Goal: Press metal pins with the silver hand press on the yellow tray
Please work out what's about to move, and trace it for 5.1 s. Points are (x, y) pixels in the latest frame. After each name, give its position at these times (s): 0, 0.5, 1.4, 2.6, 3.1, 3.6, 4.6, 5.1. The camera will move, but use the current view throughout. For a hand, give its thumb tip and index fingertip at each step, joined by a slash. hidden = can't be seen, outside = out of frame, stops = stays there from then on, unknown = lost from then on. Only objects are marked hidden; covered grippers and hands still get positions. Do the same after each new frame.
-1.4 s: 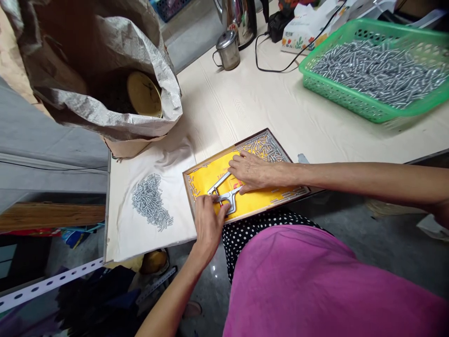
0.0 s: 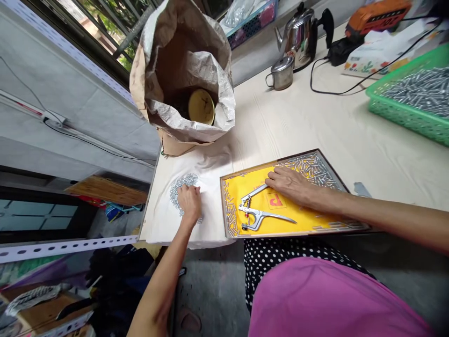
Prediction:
silver hand press: (254, 208) (255, 208) (256, 203) (258, 204) (259, 207) (259, 208) (267, 204) (266, 204)
left hand: (199, 188)/(198, 190) (193, 188)/(194, 189) (255, 216)/(249, 217) (255, 215)/(248, 219) (255, 220)/(248, 226) (256, 220)/(247, 229) (272, 209)/(269, 191) (268, 206)/(265, 202)
right hand: (273, 183)/(272, 188) (274, 184)/(273, 188) (272, 181)/(270, 183) (273, 179)/(271, 184) (276, 215)/(266, 183) (279, 215)/(265, 187) (279, 210)/(276, 191) (275, 200)/(275, 200)

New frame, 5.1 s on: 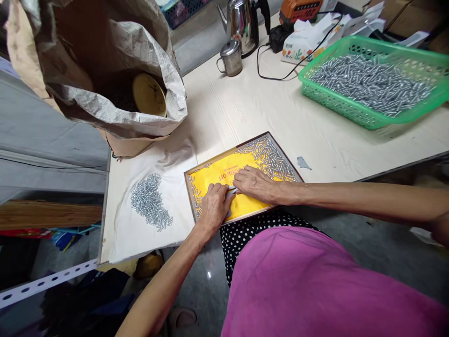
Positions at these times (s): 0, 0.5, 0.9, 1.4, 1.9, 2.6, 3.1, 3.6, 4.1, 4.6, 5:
silver hand press: (231, 192) (217, 196) (221, 172) (224, 193) (223, 193) (222, 192) (224, 191) (224, 192) (225, 192) (225, 194) (225, 196)
left hand: (232, 194)/(230, 191) (204, 179)/(205, 173) (221, 212)/(220, 212) (156, 197)/(160, 198) (153, 193)/(158, 195) (222, 203)/(221, 209) (223, 203)/(221, 213) (228, 204)/(223, 214) (229, 206)/(224, 214) (228, 208)/(224, 215) (225, 210)/(224, 216)
right hand: (238, 186)/(238, 187) (235, 194)/(233, 198) (238, 173)/(240, 176) (238, 191)/(241, 193) (238, 190)/(240, 192) (240, 190)/(238, 191) (239, 190)/(238, 192) (240, 190)/(238, 192) (240, 191)/(238, 193) (231, 173)/(228, 175) (230, 170)/(233, 173)

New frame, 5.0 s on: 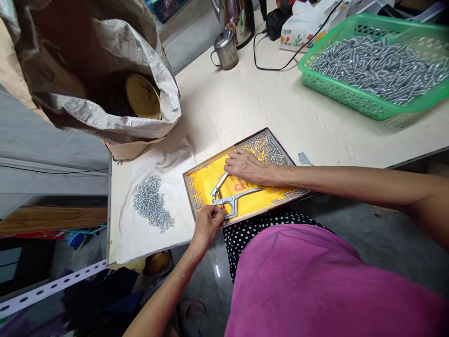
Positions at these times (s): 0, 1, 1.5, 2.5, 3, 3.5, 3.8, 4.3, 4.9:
silver hand press: (225, 197) (227, 197) (228, 197) (231, 190) (220, 195) (219, 182) (222, 188) stops
left hand: (225, 211)/(224, 217) (227, 211)/(224, 218) (224, 211)/(224, 219) (235, 191)/(234, 191) (214, 180)/(217, 175) (169, 187)/(171, 186) (153, 190)/(157, 187) (158, 183)/(162, 185) (203, 200)/(202, 201)
right hand: (229, 169)/(232, 173) (245, 199)/(237, 173) (245, 199)/(241, 180) (237, 184)/(235, 186) (237, 191)/(236, 194) (239, 181)/(243, 186) (240, 189)/(245, 192) stops

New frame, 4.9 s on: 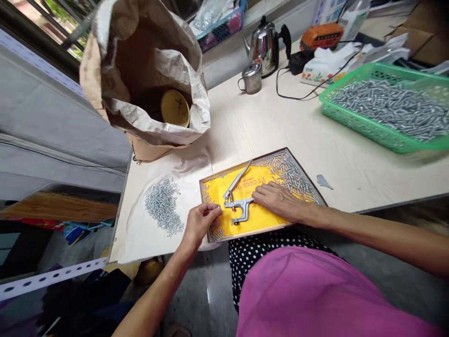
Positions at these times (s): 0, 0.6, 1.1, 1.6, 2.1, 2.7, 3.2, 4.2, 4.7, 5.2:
silver hand press: (238, 199) (239, 203) (239, 205) (239, 206) (239, 206) (240, 208) (241, 208) (251, 203) (246, 201) (237, 208)
small metal pin: (220, 209) (238, 219) (237, 221) (238, 221) (238, 222) (239, 223) (240, 223) hidden hidden hidden
left hand: (219, 207)/(217, 208) (247, 215)/(237, 223) (245, 219)/(235, 228) (243, 217)/(235, 225) (243, 219)/(237, 227) (245, 221)/(238, 232) (247, 221)/(238, 232) (255, 207)/(255, 198) (254, 209)/(255, 203) (189, 194)/(193, 191)
right hand: (257, 198)/(258, 203) (257, 202)/(259, 203) (258, 203)/(259, 205) (259, 203)/(258, 206) (261, 205)/(259, 208) (260, 205)/(260, 209) (262, 211)/(246, 183) (260, 202)/(258, 198) (256, 205)/(254, 191) (253, 201)/(254, 197)

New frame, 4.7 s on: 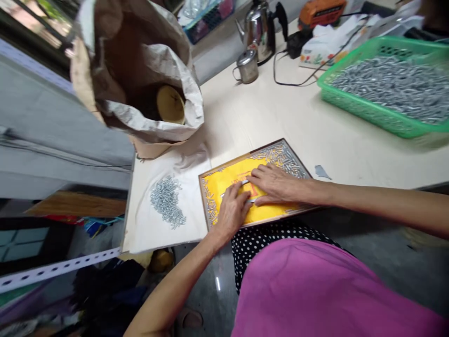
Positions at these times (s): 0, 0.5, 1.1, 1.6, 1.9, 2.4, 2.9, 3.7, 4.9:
silver hand press: (242, 194) (233, 201) (233, 198) (238, 205) (238, 205) (238, 205) (233, 201) (235, 191) (237, 200)
small metal pin: hidden hidden (176, 188) (236, 203) (247, 218) (245, 265) (213, 241) (231, 214) (235, 213)
left hand: (249, 202)/(251, 195) (187, 189)/(191, 186) (177, 189)/(178, 189) (238, 201)/(232, 202) (254, 219)/(251, 223) (260, 268)/(249, 268) (224, 242)/(217, 237) (231, 217)/(232, 219) (241, 211)/(233, 219)
right hand: (251, 198)/(250, 184) (247, 194)/(249, 190) (251, 201)/(252, 200) (243, 210)/(232, 200) (249, 229)/(243, 212) (241, 282)/(247, 258) (245, 218)/(243, 217) (248, 204)/(246, 201) (253, 198)/(251, 201)

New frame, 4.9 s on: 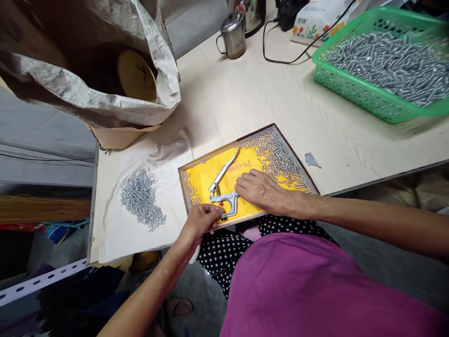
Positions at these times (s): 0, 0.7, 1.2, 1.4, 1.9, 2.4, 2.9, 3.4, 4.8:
silver hand press: (224, 193) (223, 193) (232, 186) (234, 186) (229, 184) (222, 195) (219, 191) (220, 180) (222, 186)
small metal pin: hidden hidden hidden hidden hidden hidden hidden (171, 181) (218, 205)
left hand: (230, 208)/(221, 217) (227, 211)/(220, 221) (240, 197)/(234, 176) (239, 195)/(235, 180) (237, 198)/(239, 193) (166, 189)/(170, 186) (154, 183)/(158, 185) (170, 183)/(170, 183) (224, 203)/(217, 210)
right hand: (242, 192)/(240, 195) (243, 194)/(234, 177) (244, 195)/(239, 175) (245, 186)/(244, 181) (240, 187)/(241, 176) (233, 199)/(238, 192) (239, 195)/(239, 201) (239, 183)/(239, 187) (244, 193)/(240, 195)

